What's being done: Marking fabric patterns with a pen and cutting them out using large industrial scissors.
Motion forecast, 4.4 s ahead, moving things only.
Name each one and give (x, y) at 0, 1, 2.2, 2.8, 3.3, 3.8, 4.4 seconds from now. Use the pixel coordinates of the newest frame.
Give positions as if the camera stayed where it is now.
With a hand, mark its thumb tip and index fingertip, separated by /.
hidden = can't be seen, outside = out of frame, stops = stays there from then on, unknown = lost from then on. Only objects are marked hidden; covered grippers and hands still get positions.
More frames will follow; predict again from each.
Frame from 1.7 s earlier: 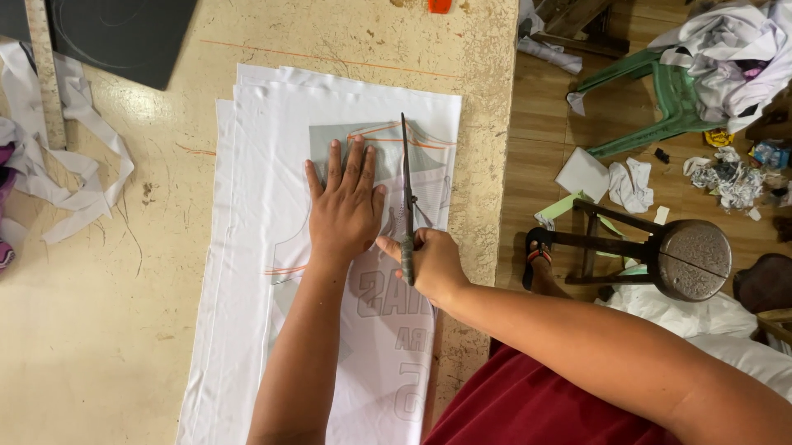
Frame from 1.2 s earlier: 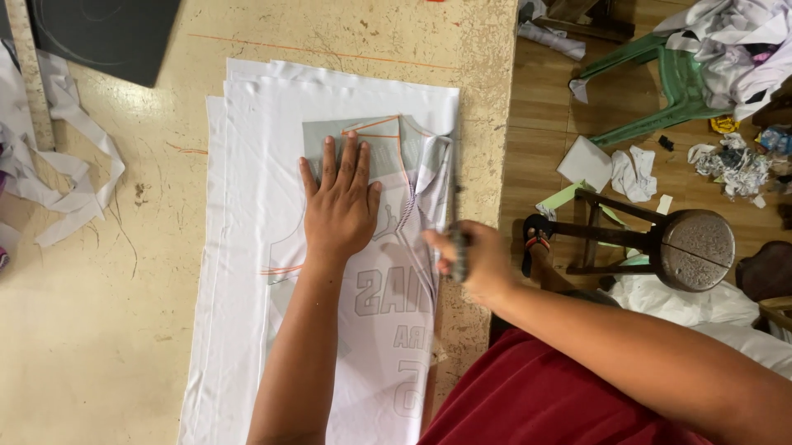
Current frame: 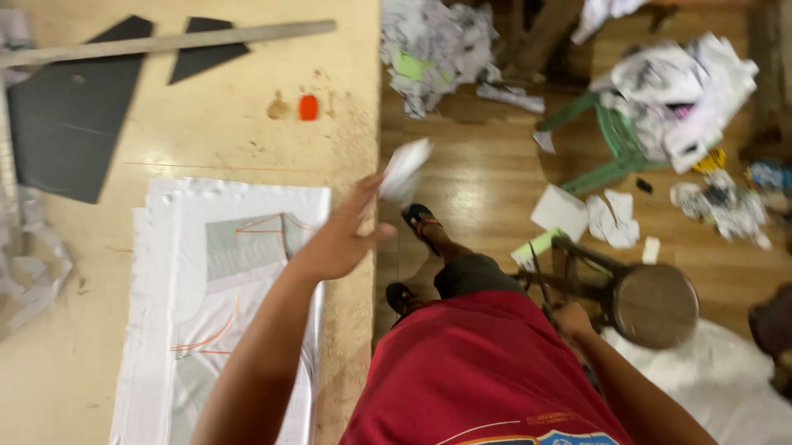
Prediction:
large black scissors: (544, 294) (280, 159) (238, 170) (235, 159) stops
large black pattern template: (74, 111) (74, 111) (74, 111) (74, 111) (74, 111) (100, 119) (109, 124)
metal L-square ruler: (155, 44) (155, 44) (155, 44) (118, 71) (39, 39) (160, 23) (160, 23)
printed grey and white jersey fabric: (245, 334) (233, 435) outside outside stops
left hand: (386, 235)/(375, 188) (298, 284)/(290, 277) outside (293, 405)/(282, 402) (318, 305)/(306, 315) (320, 301)/(307, 315) (319, 298)/(308, 315)
right hand: (551, 314)/(556, 318) (341, 157)/(339, 150) (302, 158)/(298, 147) (280, 60)/(273, 35) (249, 0)/outside (130, 54)/(105, 35) (98, 77)/(100, 70)

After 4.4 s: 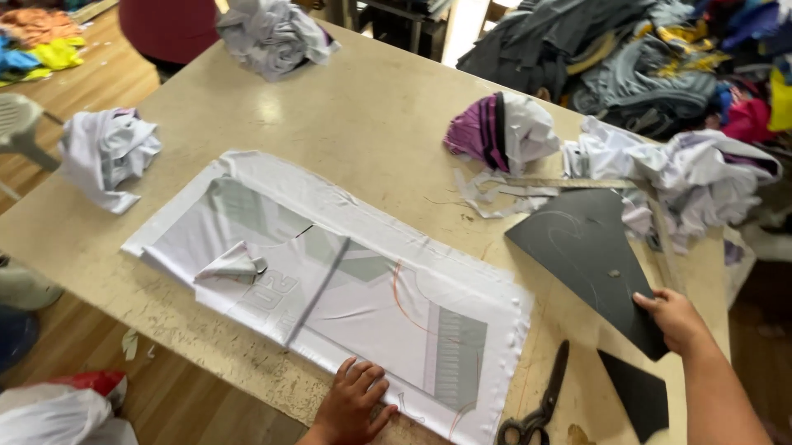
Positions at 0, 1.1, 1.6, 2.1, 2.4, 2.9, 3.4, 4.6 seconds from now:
orange tailor's chalk: outside outside outside outside outside outside outside (420, 306)
large black pattern template: (584, 257) (366, 298) (357, 310) (363, 316) (361, 316) (360, 314) (358, 312) (354, 314)
left hand: (397, 408)/(386, 388) (318, 300)/(313, 286) (310, 318)/(299, 302) (311, 321)/(299, 303) (313, 322)/(299, 302) (311, 322)/(296, 303) (310, 323)/(297, 303) (404, 376)/(396, 331)
right hand: (632, 295)/(637, 294) (455, 397)/(452, 380) (450, 403)/(446, 390) (456, 439)/(465, 421) (445, 444)/(459, 419) (445, 443)/(460, 421) outside/(467, 437) (427, 312)/(429, 305)

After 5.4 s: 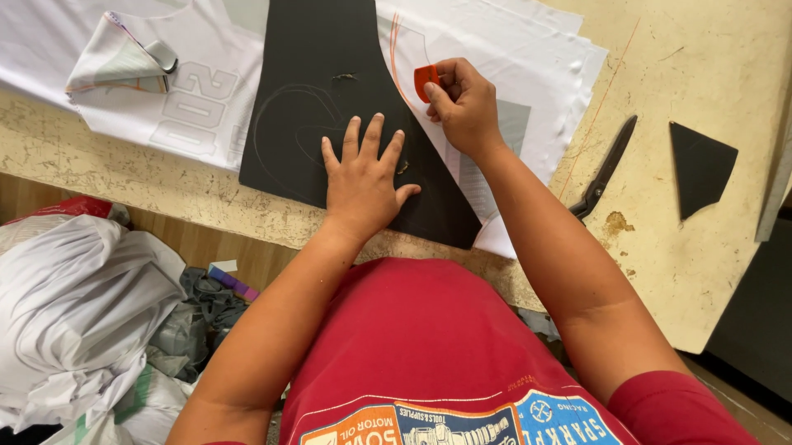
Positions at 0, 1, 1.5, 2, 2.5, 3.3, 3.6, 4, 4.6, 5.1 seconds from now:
large black scissors: (605, 173) (605, 173) (605, 173) (605, 173) (605, 173) (605, 173) (605, 173) (592, 198) (532, 299) (455, 343)
orange tailor's chalk: (426, 82) (404, 80) (570, 306) (619, 259) stops
large black pattern template: (337, 111) (337, 111) (337, 111) (337, 111) (335, 118) outside outside (710, 108) stops
left hand: (417, 190)/(399, 132) (419, 191)/(400, 132) (413, 192)/(399, 138) (404, 174)/(385, 148) (277, 121)/(244, 98) (389, 171)/(384, 162) (404, 240)/(403, 233) (437, 246)/(436, 240) (445, 240)/(440, 237) (456, 234)/(452, 235)
right hand: (429, 86)/(430, 80) (410, 84)/(408, 78) (573, 310)/(572, 301) (603, 257)/(623, 261) (429, 239)/(457, 189) (747, 59)/(747, 85) (726, 87)/(753, 92) (548, 234)/(570, 212) (487, 325)/(500, 332) (417, 366)/(422, 379)

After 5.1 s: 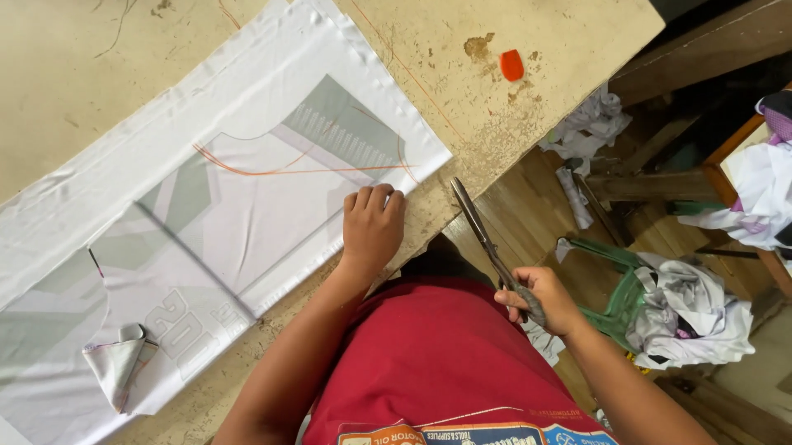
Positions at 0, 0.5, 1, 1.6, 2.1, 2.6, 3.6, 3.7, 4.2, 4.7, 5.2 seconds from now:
large black scissors: (493, 252) (466, 232) (460, 228) (456, 228) (452, 229) (449, 235) (463, 171) (458, 167) (458, 163) (444, 157) (430, 163)
left hand: (397, 197)/(395, 201) (404, 198)/(398, 197) (404, 196)/(400, 198) (404, 198)/(400, 198) (404, 198)/(400, 199) (404, 199)/(399, 201) (403, 197)/(399, 199) (406, 196)/(401, 198) stops
right hand: (492, 296)/(509, 299) (471, 274)/(488, 274) (467, 274)/(483, 270) (463, 276)/(476, 266) (461, 282)/(474, 272) (454, 285)/(468, 278) (496, 201)/(504, 185) (495, 198)/(502, 181) (498, 193)/(504, 174) (484, 186)/(489, 166) (472, 192)/(481, 171)

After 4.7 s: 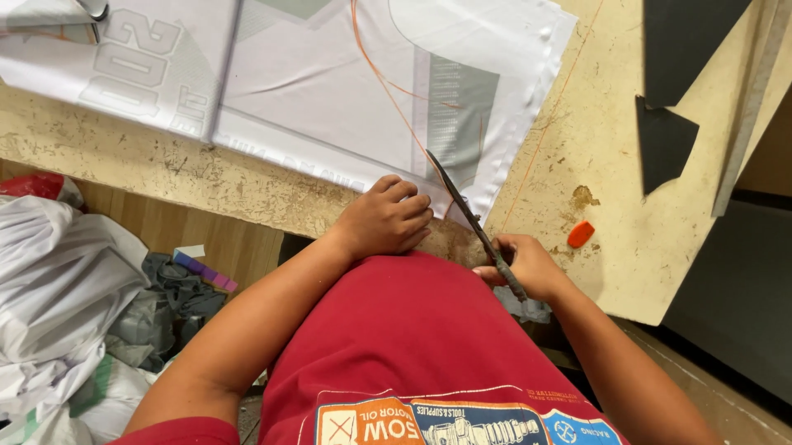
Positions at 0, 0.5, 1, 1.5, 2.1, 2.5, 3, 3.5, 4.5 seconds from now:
large black scissors: (475, 225) (463, 215) (443, 182) (425, 143) (413, 124) (392, 101) (364, 88) (351, 64) (426, 8)
left hand: (431, 229)/(427, 216) (430, 227)/(427, 214) (428, 222)/(424, 214) (425, 218)/(422, 215) (365, 174)/(365, 167) (323, 145)/(319, 127) (320, 142)/(319, 118) (314, 137)/(313, 119) (305, 132)/(297, 115)
right hand: (474, 277)/(492, 269) (462, 270)/(485, 266) (445, 235)/(467, 228) (427, 203)/(449, 196) (411, 186)/(445, 180) (384, 164)/(420, 162) (331, 143)/(375, 156) (307, 118)/(346, 138) (447, 65)/(465, 62)

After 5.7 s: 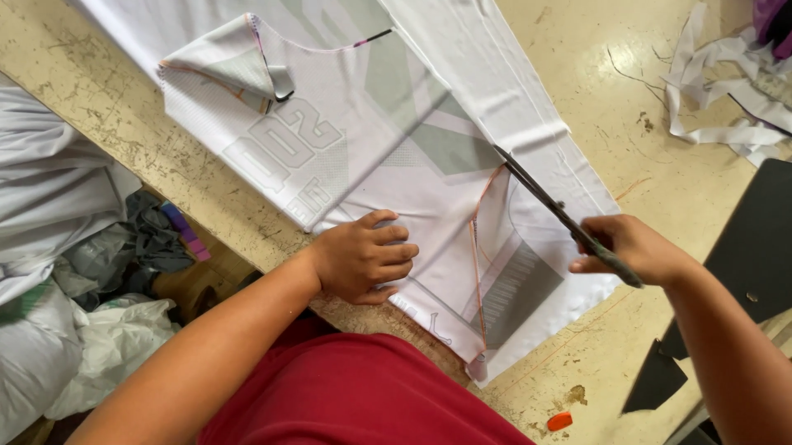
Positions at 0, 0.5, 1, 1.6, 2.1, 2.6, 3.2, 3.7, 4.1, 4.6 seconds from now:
large black scissors: (567, 219) (523, 183) (511, 163) (505, 143) (472, 107) (441, 59) (414, 23) outside outside outside
left hand: (397, 287)/(406, 266) (398, 287)/(406, 266) (398, 289)/(407, 266) (397, 287)/(406, 265) (393, 286)/(401, 265) (390, 287)/(397, 268) (388, 286)/(395, 269) (387, 286)/(391, 269) (385, 288)/(387, 268) (383, 288)/(384, 269)
right hand: (566, 269)/(581, 261) (524, 246)/(548, 240) (514, 223)/(533, 220) (507, 202)/(527, 200) (479, 178)/(500, 169) (457, 127)/(478, 127) (422, 92)/(449, 94) (397, 67)/(437, 54) (346, 17)/outside outside

